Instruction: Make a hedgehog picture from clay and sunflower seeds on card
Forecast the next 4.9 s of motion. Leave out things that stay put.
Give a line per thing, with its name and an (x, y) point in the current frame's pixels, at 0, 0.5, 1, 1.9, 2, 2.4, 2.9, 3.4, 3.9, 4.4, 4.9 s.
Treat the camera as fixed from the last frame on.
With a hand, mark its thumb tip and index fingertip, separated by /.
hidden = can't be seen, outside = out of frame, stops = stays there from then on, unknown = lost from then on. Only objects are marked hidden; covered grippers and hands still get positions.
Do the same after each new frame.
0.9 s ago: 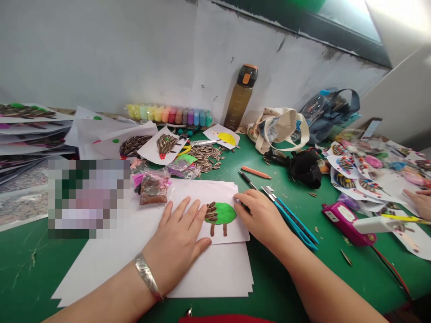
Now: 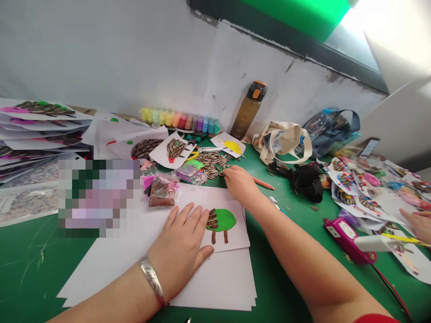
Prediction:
striped sunflower seed: hidden hidden (212, 171) (219, 210) stops
striped sunflower seed: hidden hidden hidden hidden hidden hidden hidden hidden (223, 168) (227, 204) (222, 216)
right hand: (229, 176)/(224, 179) (225, 180)/(218, 180) (223, 181)/(216, 182) (226, 209)/(219, 208) (226, 209)/(218, 209) (224, 207)/(218, 209) (224, 209)/(218, 205) (225, 208)/(220, 211) (226, 170)/(223, 174) (234, 203)/(227, 203) (230, 214)/(224, 216)

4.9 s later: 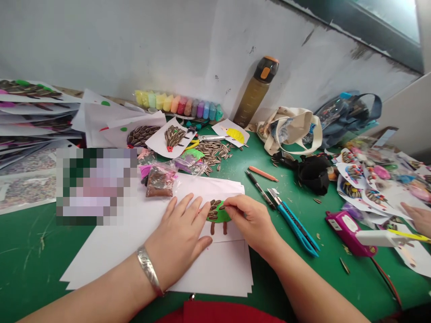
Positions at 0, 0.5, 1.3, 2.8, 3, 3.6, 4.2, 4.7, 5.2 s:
right hand: (229, 206)/(222, 208) (226, 206)/(222, 212) (226, 206)/(223, 212) (232, 213)/(224, 215) (230, 212)/(222, 213) (227, 210)/(219, 213) (231, 210)/(226, 213) (229, 208)/(224, 212) (232, 185)/(227, 189)

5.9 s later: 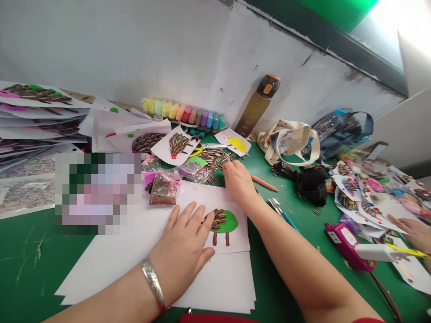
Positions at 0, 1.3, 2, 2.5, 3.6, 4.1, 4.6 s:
striped sunflower seed: (223, 166) (230, 227) (227, 229) (227, 228) (227, 227) (223, 229) (223, 229)
left hand: (216, 245)/(214, 215) (215, 248)/(216, 218) (215, 248)/(215, 218) (213, 249)/(220, 218) (217, 250)/(218, 220) (211, 249)/(216, 218) (206, 254)/(215, 223)
right hand: (228, 169)/(223, 172) (237, 227)/(231, 233) (233, 234)/(226, 238) (236, 230)/(229, 233) (232, 226)/(231, 237) (244, 219)/(238, 219) (242, 193)/(234, 190)

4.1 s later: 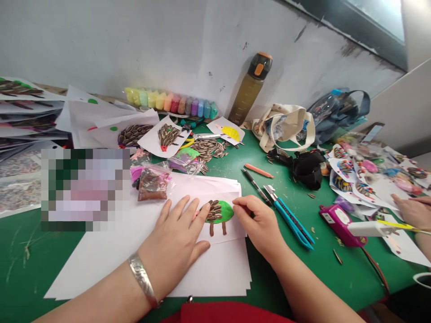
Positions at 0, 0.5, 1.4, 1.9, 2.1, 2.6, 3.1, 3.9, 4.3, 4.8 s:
striped sunflower seed: hidden hidden (218, 170) (223, 222) (219, 225) stops
left hand: (206, 238)/(209, 208) (201, 244)/(208, 213) (202, 243)/(208, 213) (201, 246)/(211, 214) (202, 247)/(210, 215) (204, 249)/(210, 215) stops
right hand: (237, 207)/(231, 208) (235, 182)/(227, 180) (226, 173)/(222, 177) (229, 226)/(222, 228) (225, 226)/(217, 229) (222, 226)/(215, 230) (222, 225)/(216, 226) (226, 220)/(221, 225) (229, 197)/(221, 197) (213, 158)/(206, 159)

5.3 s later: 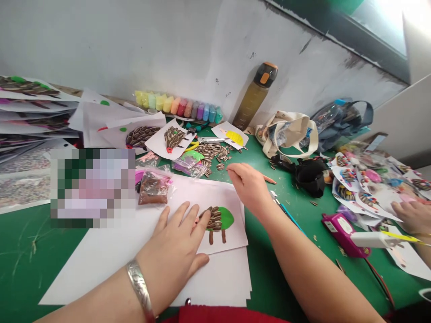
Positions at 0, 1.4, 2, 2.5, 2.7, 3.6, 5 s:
striped sunflower seed: (226, 169) (218, 208) (221, 210) (221, 209) (221, 209) (221, 209) hidden
striped sunflower seed: hidden hidden hidden hidden (218, 164) (234, 209) (223, 213)
right hand: (232, 173)/(225, 175) (225, 210)/(216, 208) (227, 207)/(223, 213) (234, 181)/(226, 184) (225, 166)/(220, 171) (241, 206)/(236, 207) (227, 212)/(221, 214)

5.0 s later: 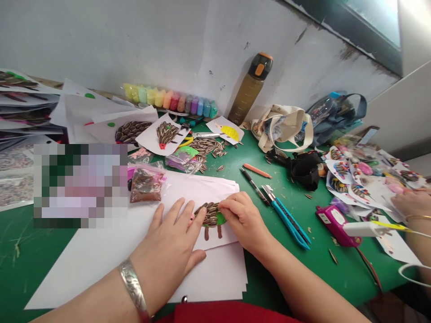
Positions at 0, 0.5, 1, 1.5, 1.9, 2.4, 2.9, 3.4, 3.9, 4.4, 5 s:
striped sunflower seed: (220, 168) (220, 168) (220, 168) (218, 168) (224, 194) (218, 214) (222, 213) (220, 212) (221, 214) (220, 213) (217, 213)
right hand: (222, 208)/(216, 210) (227, 209)/(223, 213) (224, 210)/(221, 216) (225, 168)/(219, 172) (231, 195)/(227, 197) (229, 213)/(222, 215) (230, 212)/(222, 214) (225, 212)/(219, 216) (226, 214)/(223, 218) (224, 211)/(221, 217) (234, 179)/(228, 185)

